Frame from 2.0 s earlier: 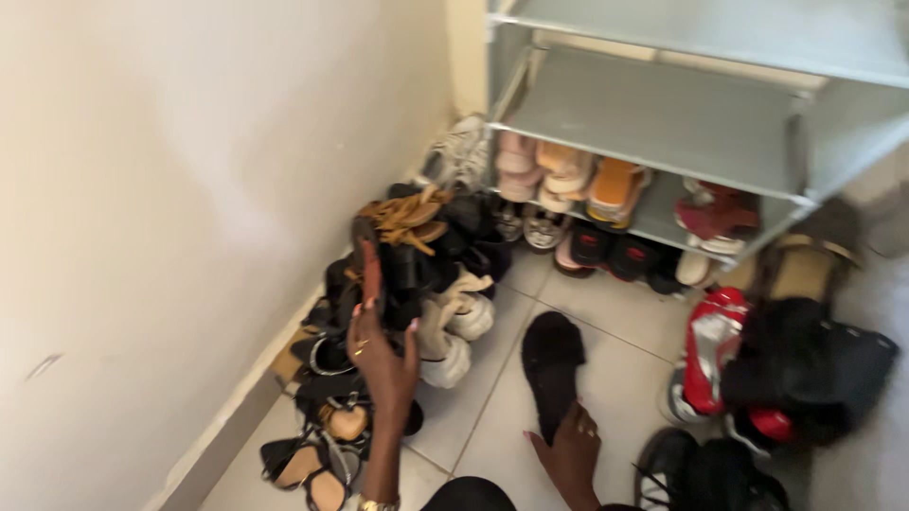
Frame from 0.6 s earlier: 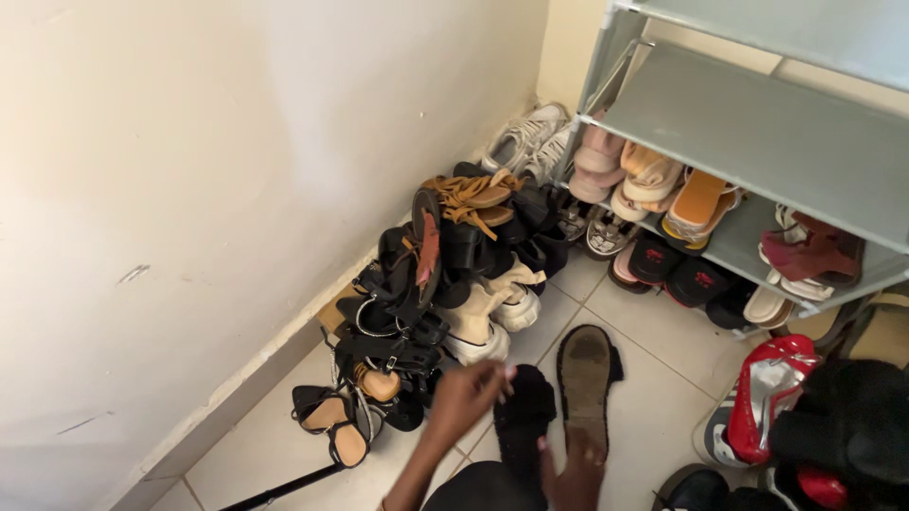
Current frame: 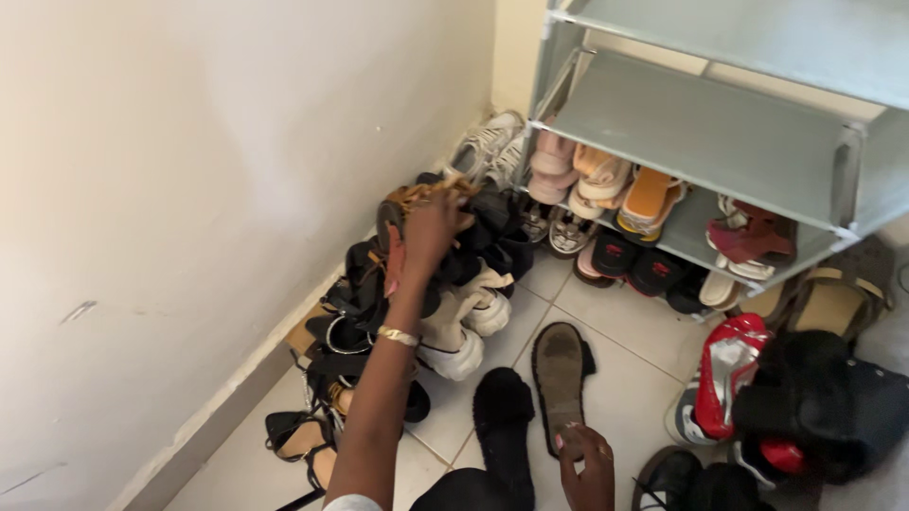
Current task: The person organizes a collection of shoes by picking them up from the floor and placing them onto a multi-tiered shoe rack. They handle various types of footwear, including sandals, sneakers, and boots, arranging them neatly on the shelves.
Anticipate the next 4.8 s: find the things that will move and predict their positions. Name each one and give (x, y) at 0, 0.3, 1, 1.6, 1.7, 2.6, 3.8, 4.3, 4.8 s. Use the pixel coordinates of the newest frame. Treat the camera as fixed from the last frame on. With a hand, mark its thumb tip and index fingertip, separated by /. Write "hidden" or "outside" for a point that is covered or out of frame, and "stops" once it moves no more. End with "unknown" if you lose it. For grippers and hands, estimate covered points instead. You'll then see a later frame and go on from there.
tan lace-up sandal: (440, 192) (423, 200) (551, 322) (604, 417) (648, 405) (671, 292) (694, 228) (688, 220) (680, 222)
left hand: (462, 212)/(450, 201) (424, 210)/(424, 190) (555, 465)/(565, 386) (617, 431)/(624, 408) (607, 426)/(616, 420) (641, 298)/(647, 280) (538, 302)/(542, 292) (535, 304)/(537, 294) (528, 301)/(531, 291)
right hand: (564, 445)/(573, 428) (586, 431)/(593, 417) (587, 364)/(577, 342) (661, 431)/(641, 400) (690, 425)/(674, 396) (667, 315)/(663, 305) (700, 231)/(718, 229) (684, 217)/(713, 216) (642, 254)/(684, 236)

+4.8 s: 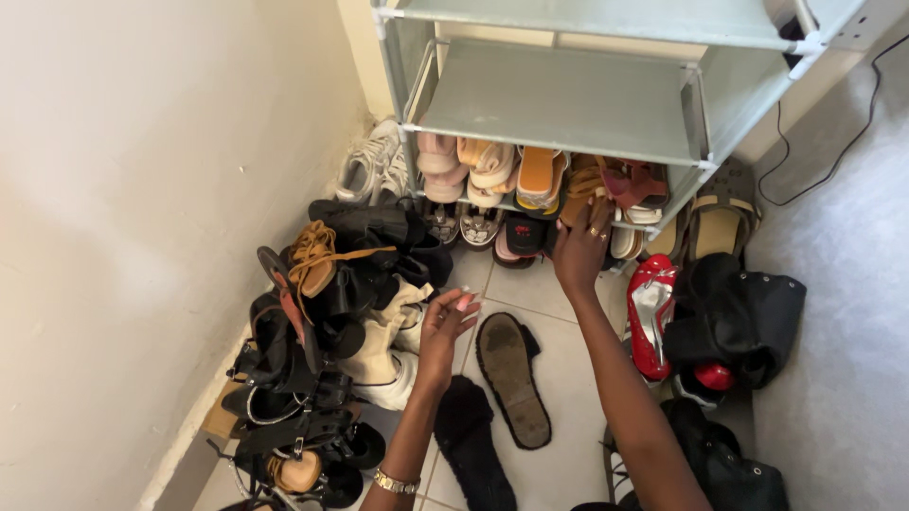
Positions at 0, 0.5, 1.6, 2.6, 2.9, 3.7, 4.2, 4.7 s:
tan lace-up sandal: (584, 186) (592, 190) (594, 188) (594, 191) (591, 185) (600, 195) stops
tan lace-up sandal: (313, 257) (313, 257) (313, 257) (313, 257) (313, 257) (313, 257) (316, 251) (424, 241)
left hand: (460, 304)/(462, 292) (451, 301)/(457, 292) (362, 324)/(374, 314) (354, 334)/(362, 324) (356, 335)/(363, 325) (344, 333)/(294, 313) (322, 284)/(317, 245) (441, 333)/(443, 282)
right hand: (559, 224)/(591, 198) (576, 227)/(587, 204) (607, 220)/(615, 214) (611, 229)/(610, 224) (569, 220)/(614, 199) (592, 238)/(626, 208) (548, 312)/(559, 280) (521, 354)/(533, 287)

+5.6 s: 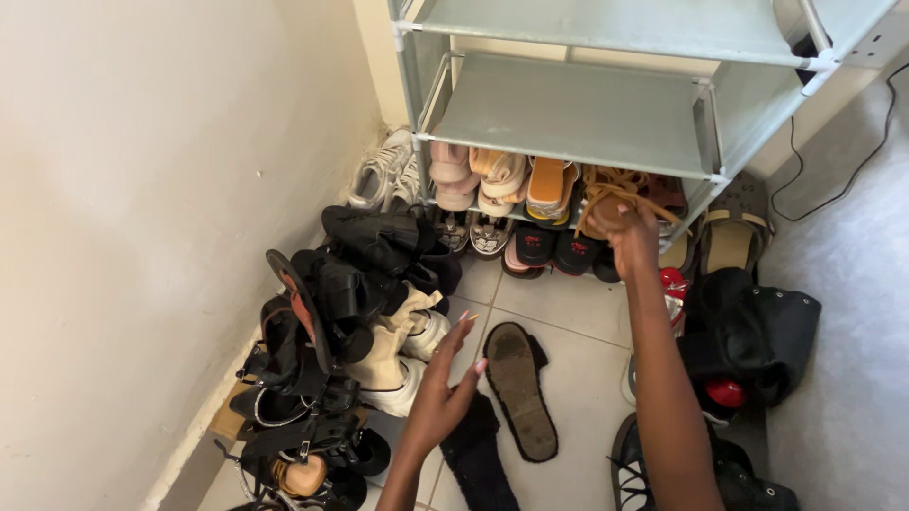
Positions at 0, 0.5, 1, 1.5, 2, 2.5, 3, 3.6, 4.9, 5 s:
tan lace-up sandal: (611, 203) (606, 201) (605, 191) (600, 193) (603, 193) (590, 207) stops
reddish-brown thong sandal: (300, 307) (300, 307) (300, 307) (300, 307) (296, 307) (285, 308) (517, 285) (631, 256) (659, 200) (661, 200)
left hand: (482, 363)/(464, 317) (457, 358)/(445, 322) (404, 350)/(394, 322) (346, 350)/(333, 330) (341, 344)/(297, 326) (323, 340)/(297, 327) (512, 388)/(507, 345) (410, 332)/(389, 304) (414, 343)/(398, 308) (415, 342)/(401, 312)
right hand: (620, 206)/(624, 193) (599, 211)/(597, 198) (581, 216)/(627, 188) (571, 234)/(582, 198) (579, 223)/(595, 172) (539, 253)/(564, 203) (511, 349)/(498, 326) (631, 294)/(614, 302) (627, 216)/(653, 193) (633, 214)/(659, 187)

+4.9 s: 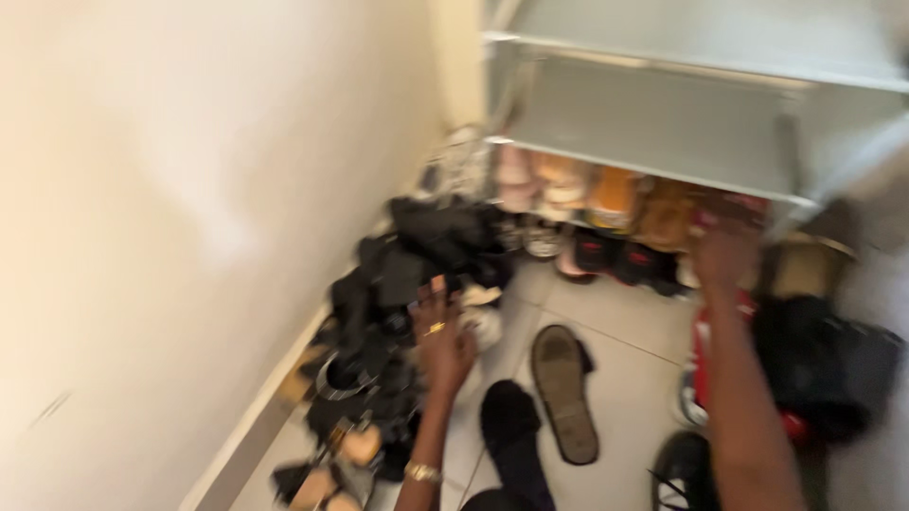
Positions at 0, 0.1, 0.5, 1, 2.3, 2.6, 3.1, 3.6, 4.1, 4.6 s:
black block-heel shoe: (401, 270) (401, 270) (401, 270) (391, 276) (635, 266) (664, 265) (674, 225) (664, 212) (653, 211) (663, 218)
left hand: (465, 329)/(453, 294) (465, 328)/(455, 298) (461, 327)/(454, 299) (442, 303)/(412, 279) (656, 335)/(644, 287) (670, 340)/(649, 290) (673, 324)/(637, 286) (686, 323)/(654, 292) (682, 321)/(657, 290) (519, 261)/(500, 264)
right hand: (690, 226)/(721, 204) (697, 223)/(729, 199) (534, 269)/(551, 240) (495, 313)/(501, 298) (642, 322)/(633, 285) (635, 298)/(662, 281) (637, 232)/(699, 208) (623, 225)/(696, 203) (618, 223)/(699, 204) (504, 293)/(451, 289)

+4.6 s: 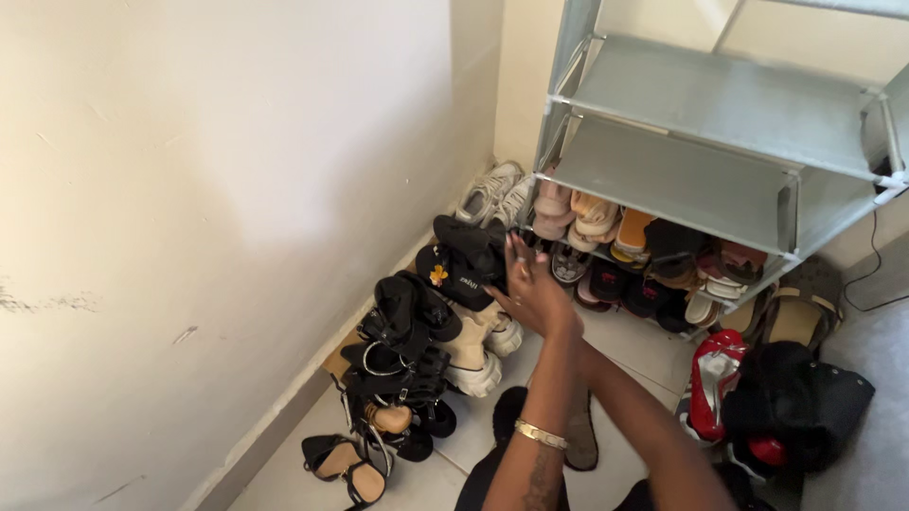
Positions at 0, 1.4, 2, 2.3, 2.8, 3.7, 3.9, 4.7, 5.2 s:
black block-heel shoe: (470, 244) (743, 336) (738, 277) (727, 264) (742, 264) stops
black flip-flop with red and yellow flowers: hidden (495, 252) (495, 252) (495, 252) (495, 252) (495, 252) (495, 252) (525, 254) (656, 265)
left hand: (554, 268)/(535, 272) (724, 364)/(718, 361) (675, 325)/(673, 334) (675, 323)/(674, 332) (643, 282)/(638, 289) (605, 262)/(595, 261) (583, 256)/(566, 254) (508, 250)/(502, 252) (515, 257)/(511, 255)
right hand: (539, 293)/(492, 287) (725, 376)/(758, 370) (703, 275)/(747, 268) (701, 263)/(748, 258) (656, 278)/(683, 257) (610, 260)/(614, 239) (538, 281)/(512, 256) (531, 276)/(545, 248) (635, 297)/(691, 288)

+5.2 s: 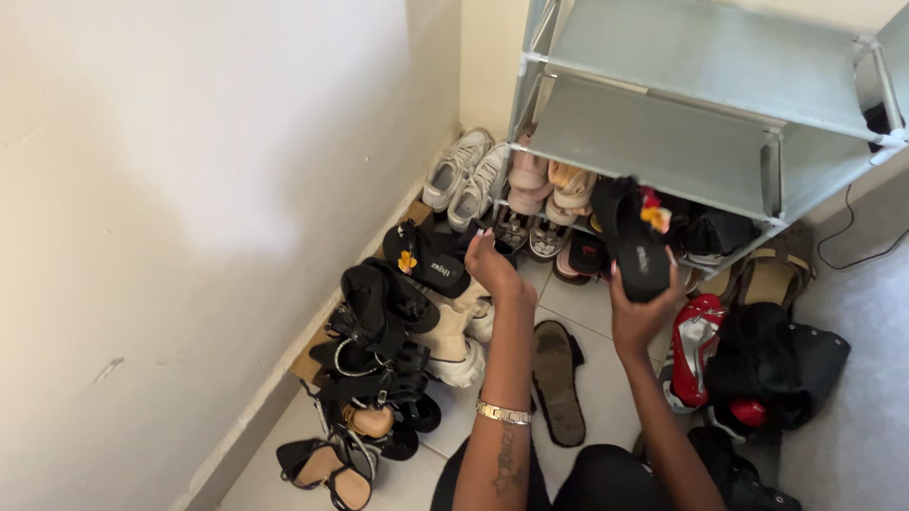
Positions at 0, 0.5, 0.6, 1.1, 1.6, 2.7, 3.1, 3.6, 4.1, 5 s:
black flip-flop with red and yellow flowers: (635, 237) (623, 204) (616, 198) (625, 197) (624, 200) (624, 200) (624, 200) (624, 200) (614, 197) (638, 201)
black flip-flop with yellow flower: (425, 260) (425, 260) (425, 260) (425, 260) (425, 260) (590, 245) (589, 213) (574, 190) (568, 191) (583, 183)
left hand: (487, 236)/(483, 234) (453, 232)/(450, 230) (456, 232)/(451, 230) (486, 226)/(481, 225) (436, 236)/(438, 240) (554, 229)/(550, 231) (589, 240)/(578, 233) (567, 215)/(552, 210) (573, 202)/(557, 183) (595, 186)/(579, 167)
right hand: (614, 271)/(671, 259) (595, 204)/(651, 206) (586, 197)/(646, 199) (600, 205)/(654, 193) (529, 253)/(552, 228) (571, 295)/(617, 265) (577, 257)/(618, 226) (562, 211)/(599, 185) (585, 210)/(635, 181) (609, 211)/(645, 186)

